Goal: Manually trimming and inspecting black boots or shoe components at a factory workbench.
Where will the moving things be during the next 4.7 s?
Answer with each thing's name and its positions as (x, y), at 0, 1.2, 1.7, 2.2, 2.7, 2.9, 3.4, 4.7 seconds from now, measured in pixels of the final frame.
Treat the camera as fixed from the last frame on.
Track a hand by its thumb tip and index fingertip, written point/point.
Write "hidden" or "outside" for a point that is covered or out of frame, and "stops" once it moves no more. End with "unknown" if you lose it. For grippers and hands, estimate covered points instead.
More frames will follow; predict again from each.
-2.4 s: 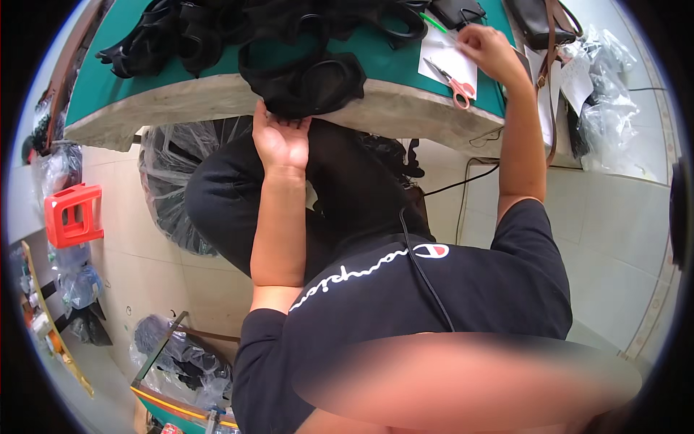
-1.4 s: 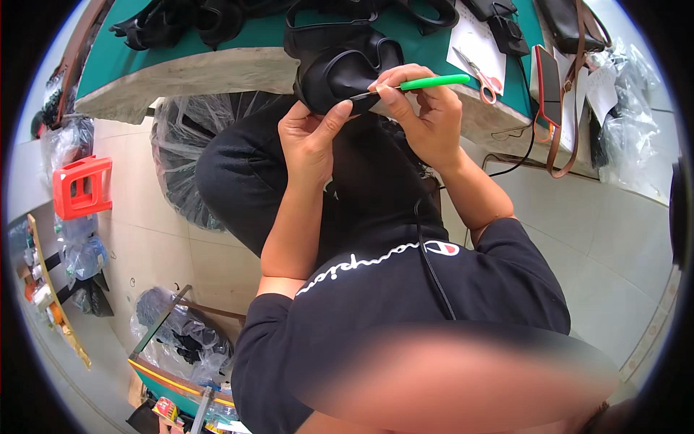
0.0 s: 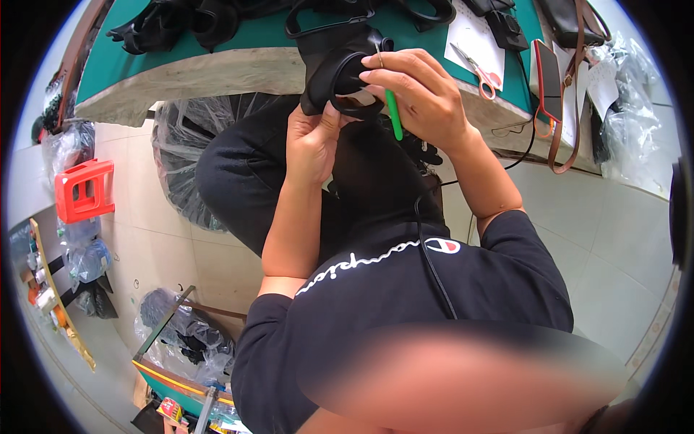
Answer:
green-handled pick tool: (390, 100) (418, 112) (405, 130) (465, 109) (592, 129) (541, 140) (426, 96) (486, 144)
torn black rubber scrap: hidden hidden hidden (419, 65) (550, 74) (468, 83) hidden hidden
left hand: (331, 101)/(342, 84) (317, 89)/(342, 77) (339, 96)/(353, 80) (321, 97)/(333, 90) (280, 93)/(296, 73) (278, 93)/(297, 49) (329, 90)/(351, 74) (332, 87)/(341, 91)
right hand: (378, 86)/(371, 74) (378, 92)/(378, 78) (366, 109)/(392, 117) (439, 67)/(460, 89) (577, 90)/(579, 111) (505, 110)/(530, 127) (391, 84)/(422, 87) (453, 142)/(480, 141)

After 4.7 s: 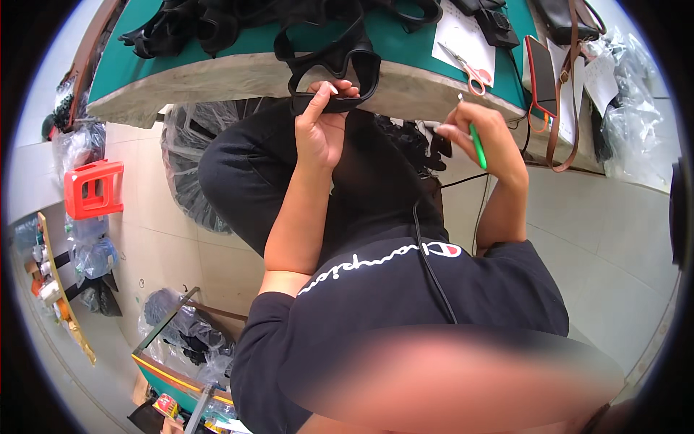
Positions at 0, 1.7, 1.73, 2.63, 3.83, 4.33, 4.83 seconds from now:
green-handled pick tool: (475, 138) (408, 61) (407, 61) (412, 60) (423, 60) stops
pink-handled scissors: (466, 68) (382, 47) (381, 47) (383, 44) (393, 43) stops
black molded rubber piece: (331, 67) (352, 57) (351, 58) hidden (352, 62) stops
left hand: (322, 87)/(331, 90) (337, 49)/(331, 34) (338, 49)/(332, 34) unknown
right hand: (443, 137)/(469, 135) (408, 64)/(386, 37) (408, 64)/(386, 37) (411, 63)/(389, 34) (422, 59)/(398, 27) (417, 61)/(396, 30) (419, 57)/(392, 26)

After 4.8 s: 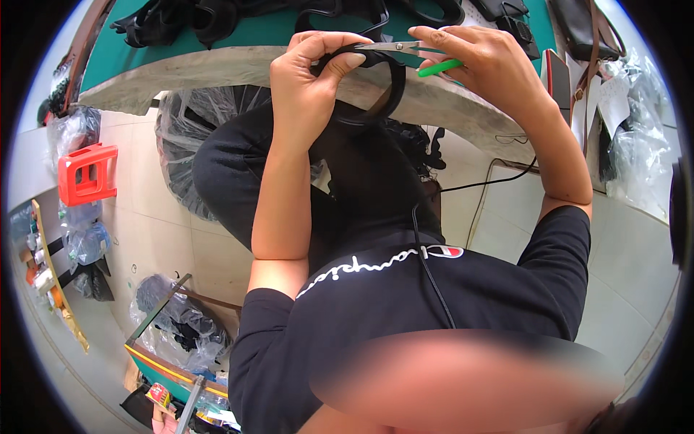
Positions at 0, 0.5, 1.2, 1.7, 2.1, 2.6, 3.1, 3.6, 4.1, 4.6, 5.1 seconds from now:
green-handled pick tool: (438, 68) (435, 67) (498, 62) (388, 51) outside outside (513, 6) (514, 63) (481, 60) (457, 74) (391, 121)
pink-handled scissors: (406, 47) (403, 49) (492, 63) stops
stack of black rubber pieces: hidden hidden hidden hidden hidden hidden hidden (263, 169) (241, 173) (186, 190) (110, 262)
left hand: (361, 56)/(364, 42) (362, 59)/(362, 46) (361, 61)/(361, 49) (282, 59)/(257, 49) (238, 78)/(211, 65) (260, 172)/(260, 174) (268, 157)/(269, 158) (282, 150)/(273, 147) (248, 186)/(239, 180) (170, 189)/(165, 196) unknown
right hand: (436, 64)/(411, 28) (445, 54)/(415, 21) (499, 65)/(501, 56) (384, 57)/(383, 36) unknown

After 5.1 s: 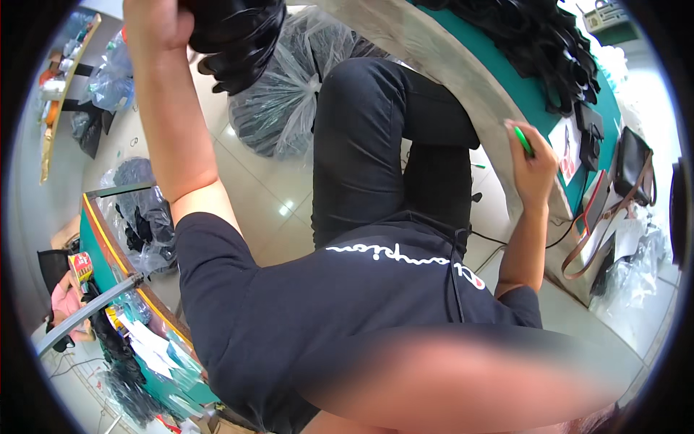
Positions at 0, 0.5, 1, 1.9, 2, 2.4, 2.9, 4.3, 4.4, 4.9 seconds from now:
green-handled pick tool: (523, 140) (480, 120) (463, 128) (466, 201) (465, 202) (477, 205) (556, 204) (515, 220) (464, 219) (439, 209)
stack of black rubber pieces: (236, 38) (414, 181) (404, 175) (437, 207) stops
black molded rubber piece: hidden hidden (354, 173) (409, 199) (409, 199) (416, 196) (425, 200) (369, 148) (373, 151) (376, 162)
right hand: (512, 128)/(513, 123) (467, 125)/(466, 119) (441, 133)/(445, 128) (430, 204)/(432, 196) (429, 203)/(431, 196) (468, 172)/(465, 172) (552, 179)/(549, 176) (485, 216)/(478, 212) (433, 212)/(447, 193) (409, 192)/(423, 184)

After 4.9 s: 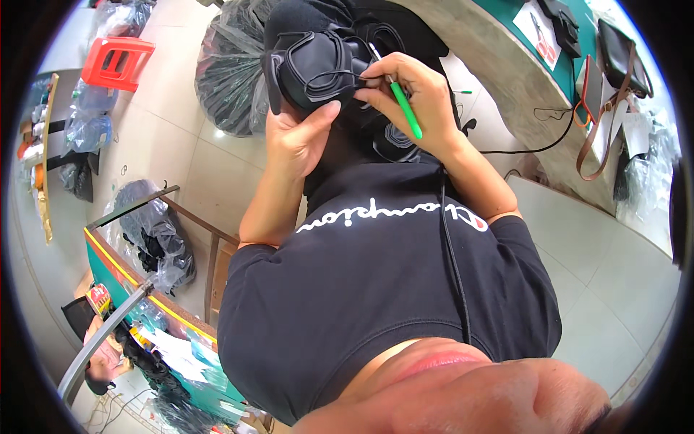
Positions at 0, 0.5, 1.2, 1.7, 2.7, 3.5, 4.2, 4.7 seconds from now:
green-handled pick tool: (401, 101) (521, 124) (426, 65) (421, 72) (623, 149) (396, 79) (498, 25) (497, 27)
black molded rubber piece: (314, 71) (317, 64) (334, 81) (332, 82) (313, 73) (317, 85) (341, 98) (341, 109)
left hand: (335, 109)/(309, 59) (331, 96)/(314, 55) (351, 109)/(346, 85) (348, 110)/(343, 83) (258, 102)/(263, 85) (327, 113)/(305, 84) (318, 146)/(317, 106) (332, 140)/(341, 133)
right hand: (362, 93)/(372, 78) (485, 92)/(486, 88) (382, 85)/(383, 86) (377, 91)/(378, 89) (618, 119)/(611, 110) (355, 96)/(356, 91) outside (469, 4)/(449, 4)

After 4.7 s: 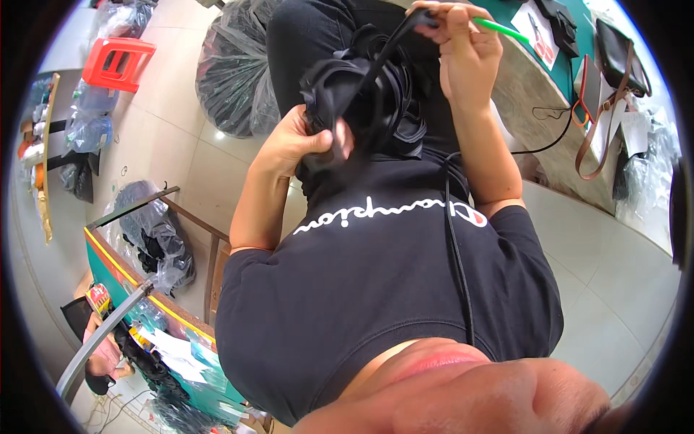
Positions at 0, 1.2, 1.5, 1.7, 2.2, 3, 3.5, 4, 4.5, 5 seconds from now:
green-handled pick tool: (493, 27) (545, 117) (488, 97) (417, 88) (438, 35) (402, 58) (511, 58) (608, 136) (418, 44) (405, 68)
black molded rubber piece: (342, 109) (344, 96) (338, 96) (332, 82) (342, 51) (340, 55) (323, 50) (282, 44) (357, 83) (350, 84)
torn black rubber scrap: (393, 43) (495, 101) hidden hidden hidden hidden hidden hidden hidden hidden
left hand: (332, 138)/(342, 132) (290, 77)/(320, 98) (278, 77)/(311, 87) (254, 92)/(328, 51) (332, 87)/(364, 64) (307, 80)/(345, 66) (272, 84)/(299, 57) (233, 79)/(252, 55) (324, 76)/(359, 74) (327, 82)/(360, 83)
right hand: (466, 4)/(447, 5) (533, 83)/(532, 81) (458, 79)/(465, 70) (383, 80)/(408, 79) (409, 17)/(415, 20) (357, 68)/(356, 65) (489, 27)/(483, 20) (599, 118)/(594, 112) (381, 58)/(376, 55) (380, 41)/(376, 39)

